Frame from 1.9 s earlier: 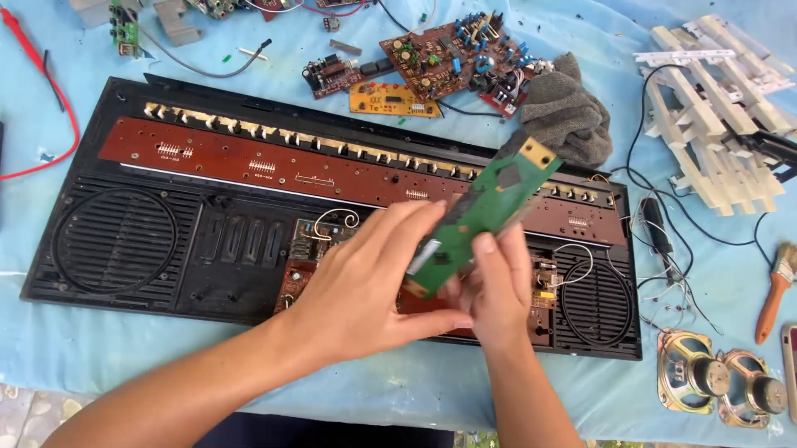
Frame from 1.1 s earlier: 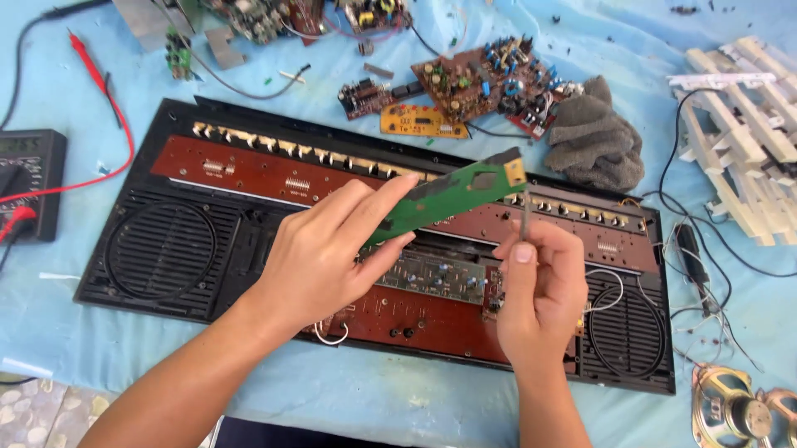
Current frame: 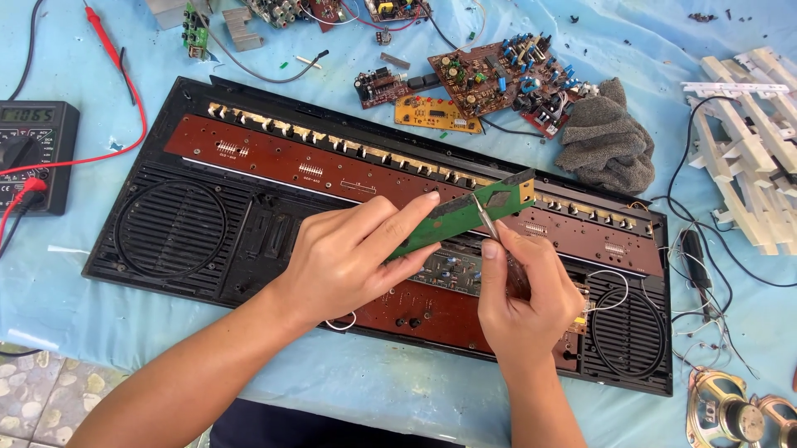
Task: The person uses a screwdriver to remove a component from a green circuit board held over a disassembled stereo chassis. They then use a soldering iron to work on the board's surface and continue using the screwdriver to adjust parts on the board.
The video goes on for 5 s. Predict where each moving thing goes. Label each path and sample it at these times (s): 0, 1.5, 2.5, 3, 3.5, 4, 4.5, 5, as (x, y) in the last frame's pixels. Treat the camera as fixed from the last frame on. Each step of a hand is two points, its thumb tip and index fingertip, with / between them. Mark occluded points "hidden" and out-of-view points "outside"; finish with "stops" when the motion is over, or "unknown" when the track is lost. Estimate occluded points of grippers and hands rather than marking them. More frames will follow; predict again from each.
long green circuit board: (448, 219) (449, 216) (525, 241) (476, 166) (468, 169) (471, 187) (480, 207) (490, 238)
small clear-handled screwdriver: (497, 239) (472, 245) (644, 239) (464, 243) (458, 242) (472, 247) (560, 258) (485, 273)
left hand: (433, 238)/(430, 198) (438, 244)/(417, 196) (442, 262)/(454, 268) (402, 215)/(422, 209) (400, 222)/(419, 218) (407, 226)/(427, 231) (415, 238)/(430, 244) (437, 258)/(442, 283)
right hand: (493, 242)/(496, 232) (468, 251)/(472, 231) (626, 250)/(600, 254) (457, 251)/(469, 239) (459, 256)/(458, 241) (474, 255)/(472, 242) (539, 255)/(564, 235) (479, 248)/(472, 246)

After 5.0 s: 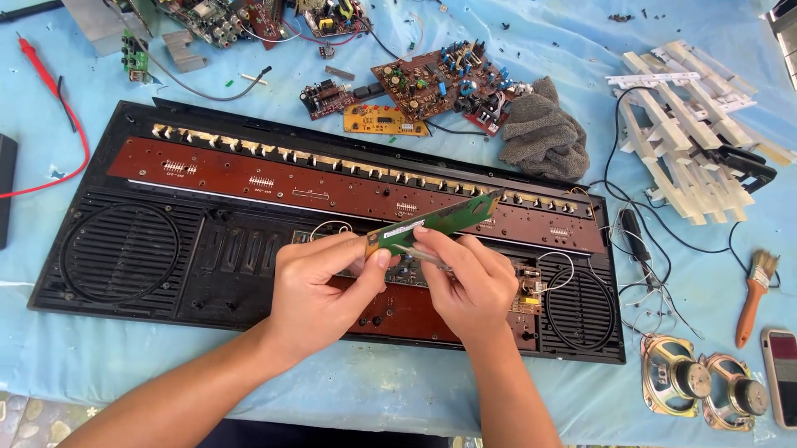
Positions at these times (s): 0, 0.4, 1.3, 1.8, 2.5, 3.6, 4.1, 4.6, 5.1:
long green circuit board: (431, 225) (423, 242) (420, 213) (416, 210) (406, 187) (411, 197) (409, 179) (412, 179) (418, 178)
small clear-handled screwdriver: (433, 260) (429, 251) (584, 138) (604, 128) (431, 241) (427, 254) (420, 253) (417, 249) (422, 247)
left hand: (384, 249)/(391, 272) (388, 256)/(390, 283) (367, 235)/(375, 249) (364, 233)/(375, 241) (350, 224)/(368, 223) (358, 234)/(374, 241) (365, 239)/(374, 234) (360, 235)/(371, 215) (359, 233)/(369, 203)
right hand: (426, 238)/(418, 235) (440, 231)/(430, 232) (552, 145)/(611, 100) (571, 116)/(567, 128) (436, 248)/(431, 235) (438, 274)/(431, 251) (432, 265)/(419, 244) (429, 262)/(416, 241) (438, 264)/(423, 240)

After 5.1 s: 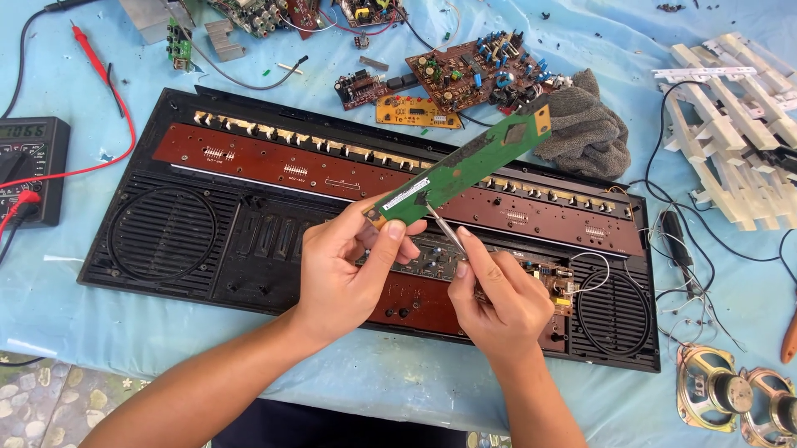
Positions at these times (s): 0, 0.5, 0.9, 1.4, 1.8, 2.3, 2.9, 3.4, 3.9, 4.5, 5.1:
long green circuit board: (457, 171) (460, 175) (460, 170) (453, 172) (452, 170) (453, 173) (441, 158) (450, 174) (469, 207) (461, 230) (480, 241)
small clear-handled screwdriver: (456, 241) (458, 244) (459, 242) (451, 243) (452, 244) (452, 244) (455, 254) (447, 248) (525, 263) (451, 276) (444, 280)
left hand: (395, 224)/(407, 195) (396, 225)/(406, 198) (401, 227)/(416, 214) (398, 233)/(412, 225) (400, 237)/(413, 226) (400, 239)/(414, 227) (384, 221)/(391, 216) (398, 241)/(404, 227) (407, 245)/(417, 233) (410, 264)/(416, 252) (428, 272)/(431, 268)
right hand: (471, 259)/(458, 234) (472, 260)/(465, 236) (474, 260)/(464, 239) (465, 263)/(455, 237) (465, 262)/(455, 237) (463, 263)/(456, 237) (475, 276)/(468, 250) (463, 266)/(459, 242) (503, 277)/(500, 261) (481, 263)/(457, 245) (462, 262)/(464, 255)

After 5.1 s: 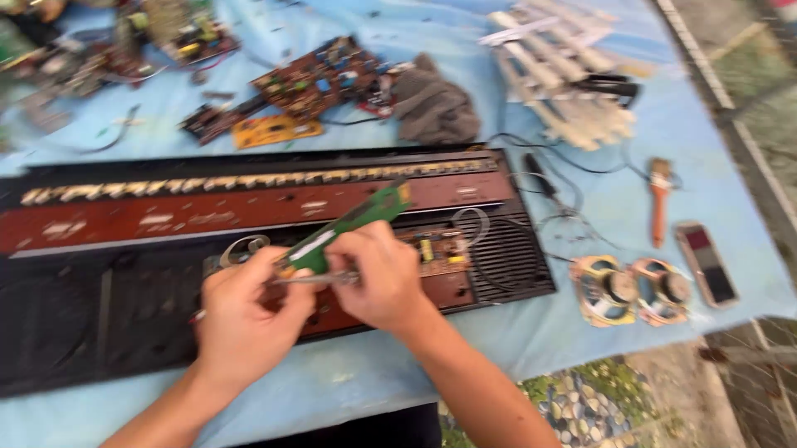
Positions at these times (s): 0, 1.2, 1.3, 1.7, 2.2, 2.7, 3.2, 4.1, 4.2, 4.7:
long green circuit board: (345, 230) (315, 221) (313, 220) (303, 212) (257, 184) (285, 199) (324, 203) (127, 152) (152, 168) (200, 174)
small clear-handled screwdriver: (326, 277) (421, 221) (418, 215) (408, 216) (438, 139) (418, 175) (435, 174) (358, 228) (334, 230) (325, 244)
left hand: (305, 275)/(306, 271) (269, 264)/(286, 256) (269, 265)/(283, 256) (259, 259)/(275, 251) (215, 240)/(230, 229) (232, 249)/(245, 239) (273, 252)/(180, 172) (152, 240)/(214, 192) (144, 251)/(227, 203) (176, 250)/(251, 214)
right hand: (339, 255)/(335, 248) (382, 231)/(375, 236) (384, 230)/(380, 232) (385, 230)/(382, 245) (401, 148)/(413, 101) (397, 179)/(388, 158) (402, 183)/(400, 186) (369, 227)/(368, 220) (349, 242)/(349, 234) (333, 254)/(336, 240)

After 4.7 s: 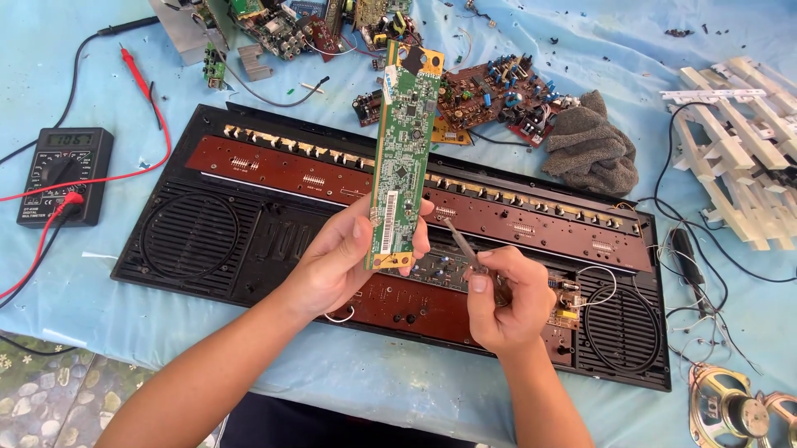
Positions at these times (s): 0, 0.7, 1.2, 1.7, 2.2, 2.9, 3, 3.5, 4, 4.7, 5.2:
long green circuit board: (402, 159) (417, 185) (421, 185) (438, 194) (436, 189) (430, 184) (427, 186) (418, 194) (535, 154) (580, 137) (539, 147)
small clear-handled screwdriver: (472, 256) (477, 245) (467, 257) (462, 252) (476, 246) (471, 243) (468, 244) (458, 246) (558, 239) (788, 57) (725, 88)
left hand: (366, 221)/(422, 207) (369, 229)/(428, 226) (371, 221)/(424, 222) (373, 226)/(430, 257) (372, 224)/(428, 255) (375, 218)/(425, 251) (377, 221)/(426, 251) (377, 236)/(403, 275) (467, 205)/(546, 193) (506, 184)/(563, 95) (560, 205)/(565, 104)
right hand: (478, 269)/(483, 256) (493, 261)/(489, 249) (481, 267)/(473, 253) (482, 266)/(469, 247) (491, 260)/(482, 243) (490, 255)/(479, 238) (492, 255)/(479, 238) (487, 251)/(474, 244) (597, 259)/(576, 247) (711, 103)/(683, 39) (637, 115)/(573, 84)

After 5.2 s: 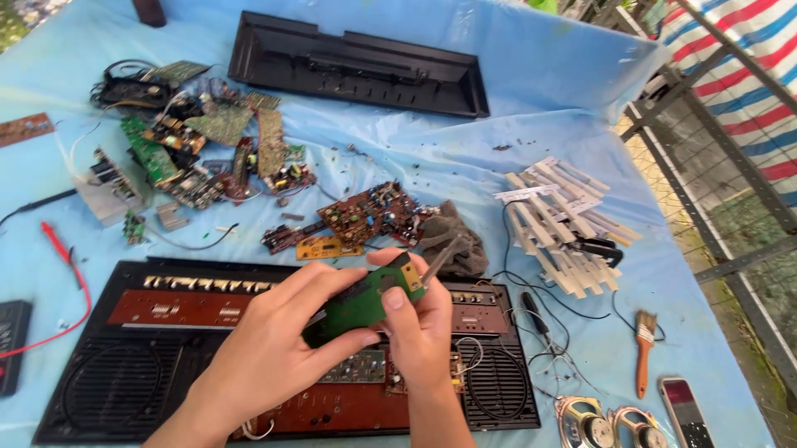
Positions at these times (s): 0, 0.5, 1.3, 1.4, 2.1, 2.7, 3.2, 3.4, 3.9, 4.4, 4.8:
long green circuit board: (356, 306) (308, 276) (309, 287) (312, 289) (295, 288) (301, 289) (306, 291) (304, 291) (302, 294) stops
small clear-handled screwdriver: (435, 266) (401, 282) (391, 302) (388, 303) (384, 307) (378, 310) (380, 312) (379, 312) (374, 312) (369, 309) (429, 311)
left hand: (373, 336)/(369, 277) (322, 289)/(306, 238) (332, 291)/(306, 237) (336, 294)/(310, 240) (324, 292)/(292, 237) (330, 296)/(297, 239) (332, 295)/(303, 248) (330, 296)/(301, 248) (327, 296)/(297, 251) (324, 296)/(297, 253) (324, 305)/(293, 244)
right hand: (392, 290)/(373, 264) (412, 296)/(416, 270) (398, 307)/(398, 294) (398, 309)/(394, 298) (391, 315)/(389, 303) (385, 320)/(384, 302) (384, 324)/(386, 305) (382, 324)/(384, 306) (377, 317)/(379, 308) (373, 314)/(374, 307) (426, 319)/(433, 304)

